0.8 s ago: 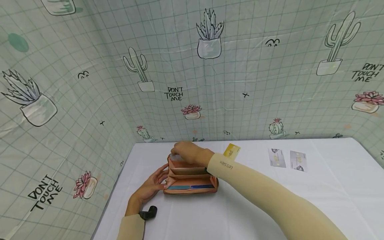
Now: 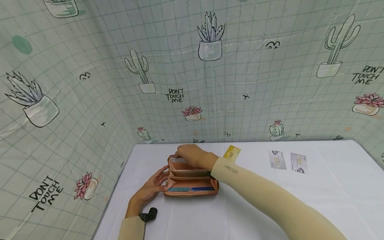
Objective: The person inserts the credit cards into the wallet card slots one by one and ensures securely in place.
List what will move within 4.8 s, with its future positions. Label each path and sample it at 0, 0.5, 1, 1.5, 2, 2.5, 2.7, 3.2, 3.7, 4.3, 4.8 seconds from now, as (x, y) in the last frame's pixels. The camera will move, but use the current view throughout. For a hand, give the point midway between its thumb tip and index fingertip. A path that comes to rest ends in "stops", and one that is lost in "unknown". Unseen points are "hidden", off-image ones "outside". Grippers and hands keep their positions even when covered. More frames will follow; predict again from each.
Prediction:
yellow credit card: (232, 154) (232, 154) (232, 154) (232, 154) (232, 154) (232, 154) (232, 154) (231, 155) (232, 155) (234, 153) (230, 146)
right hand: (180, 159) (183, 163) (183, 162) (209, 144) (232, 144) (237, 149) (236, 151) (233, 154) (236, 152) (240, 147) (236, 141)

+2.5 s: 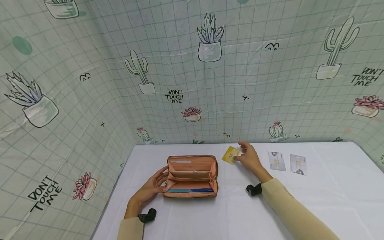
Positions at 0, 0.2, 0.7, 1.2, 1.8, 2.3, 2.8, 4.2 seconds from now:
yellow credit card: (231, 155) (231, 155) (230, 156) (231, 156) (233, 154) (229, 147) (216, 148) (207, 154)
right hand: (237, 150) (235, 152) (232, 155) (236, 153) (239, 148) (235, 142) (220, 143) (208, 148)

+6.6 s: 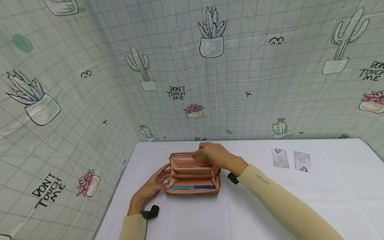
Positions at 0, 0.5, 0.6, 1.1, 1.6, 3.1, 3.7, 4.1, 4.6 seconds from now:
silver credit card with diamond print: (280, 158) (280, 158) (280, 158) (280, 158) (280, 158) (280, 158) (280, 158) (275, 157) (270, 155)
right hand: (200, 156) (205, 156) (206, 157) (206, 158) (207, 159) (281, 154) (281, 156) (273, 154) (268, 153)

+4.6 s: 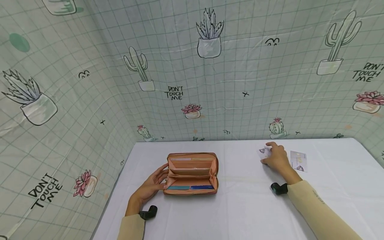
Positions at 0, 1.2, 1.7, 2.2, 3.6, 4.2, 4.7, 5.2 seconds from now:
silver credit card with diamond print: (267, 154) (260, 160) (249, 159) (241, 157) (194, 154) (185, 153) (181, 155) (181, 156)
right hand: (265, 152) (263, 153) (252, 152) (243, 152) (197, 148) (187, 148) (185, 150) (183, 150)

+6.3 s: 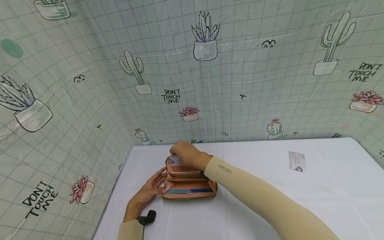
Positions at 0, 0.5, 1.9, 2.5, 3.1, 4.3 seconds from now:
right hand: (176, 156) (176, 159) (178, 162) (180, 165) (178, 169) (223, 154)

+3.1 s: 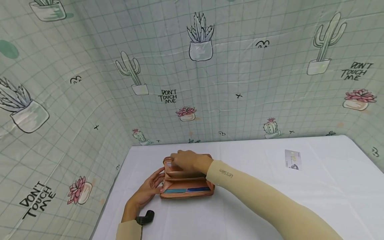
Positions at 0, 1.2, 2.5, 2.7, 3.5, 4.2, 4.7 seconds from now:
silver credit card with diamond print: (293, 159) (293, 159) (293, 159) (293, 160) (287, 160) (278, 160) (275, 163)
right hand: (176, 168) (220, 153) (289, 153) (296, 154) (287, 156) (282, 159) (276, 156)

